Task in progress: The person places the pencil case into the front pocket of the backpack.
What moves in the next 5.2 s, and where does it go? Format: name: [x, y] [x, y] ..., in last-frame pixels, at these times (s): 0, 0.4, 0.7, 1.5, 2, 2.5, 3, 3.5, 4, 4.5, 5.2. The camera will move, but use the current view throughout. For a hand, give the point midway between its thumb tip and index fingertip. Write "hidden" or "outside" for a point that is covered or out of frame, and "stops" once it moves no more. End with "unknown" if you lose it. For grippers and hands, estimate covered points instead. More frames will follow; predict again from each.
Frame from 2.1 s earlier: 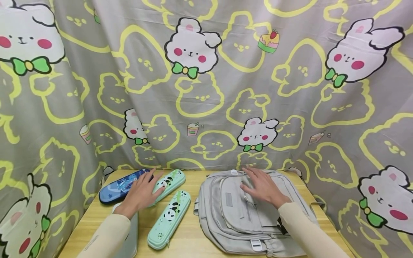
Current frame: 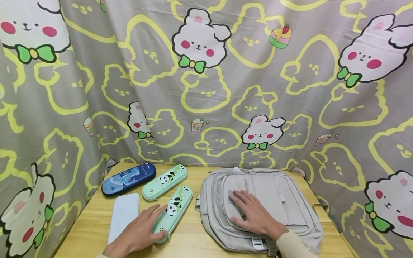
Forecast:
right hand: [231, 208] [230, 211] [229, 213] [229, 213] [229, 214] [228, 214] [227, 215] [226, 216] [227, 216] [231, 213] [241, 206]

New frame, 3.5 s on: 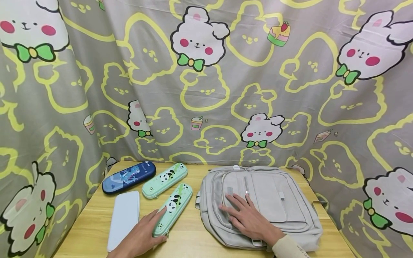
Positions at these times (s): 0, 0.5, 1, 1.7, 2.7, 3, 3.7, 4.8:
mint green panda pencil case: [174, 209] [174, 209] [174, 209] [173, 210] [175, 204] [180, 202] [191, 201] [210, 201]
left hand: [166, 225] [166, 225] [166, 225] [165, 225] [165, 219] [169, 217] [179, 214] [197, 213]
right hand: [225, 213] [226, 213] [230, 210] [240, 204] [246, 199] [249, 198] [254, 199] [261, 197]

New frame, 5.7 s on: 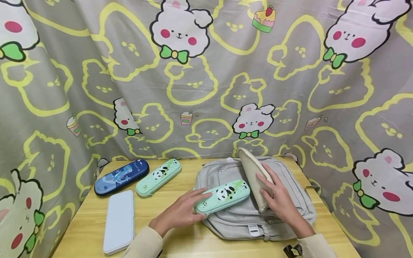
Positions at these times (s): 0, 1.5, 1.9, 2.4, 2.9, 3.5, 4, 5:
mint green panda pencil case: [223, 196] [242, 197] [242, 197] [243, 196] [243, 196] [244, 195] [244, 195] [247, 197]
left hand: [209, 206] [233, 202] [233, 202] [225, 198] [220, 198] [226, 197] [233, 198] [242, 200]
right hand: [260, 183] [260, 180] [258, 181] [257, 180] [256, 178] stops

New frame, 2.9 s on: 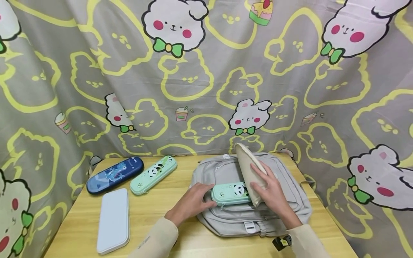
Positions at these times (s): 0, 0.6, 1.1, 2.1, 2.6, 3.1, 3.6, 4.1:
left hand: [216, 195] [222, 194] [229, 195] [238, 196] [239, 196] [238, 196] [229, 196] [217, 197]

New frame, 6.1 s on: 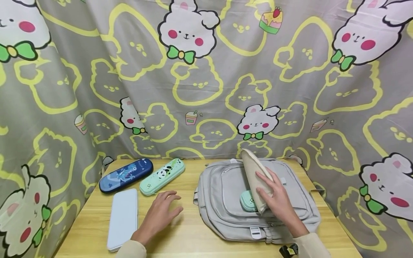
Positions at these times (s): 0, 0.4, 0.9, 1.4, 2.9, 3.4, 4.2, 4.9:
pale blue flat pencil case: [123, 218] [123, 218] [123, 218] [123, 218] [123, 218] [126, 215] [124, 214] [122, 205]
left hand: [181, 205] [175, 209] [163, 211] [152, 214] [133, 226] [131, 226] [123, 229] [118, 218]

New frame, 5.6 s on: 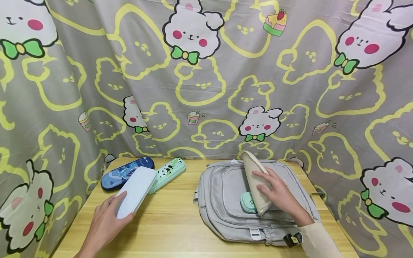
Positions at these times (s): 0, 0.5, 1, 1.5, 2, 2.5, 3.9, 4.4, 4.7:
pale blue flat pencil case: [136, 192] [144, 191] [155, 190] [166, 189] [181, 188] [192, 187] [222, 186] [226, 186] [227, 186]
left hand: [128, 203] [137, 203] [146, 202] [157, 198] [171, 197] [182, 196] [212, 193] [217, 193] [218, 193]

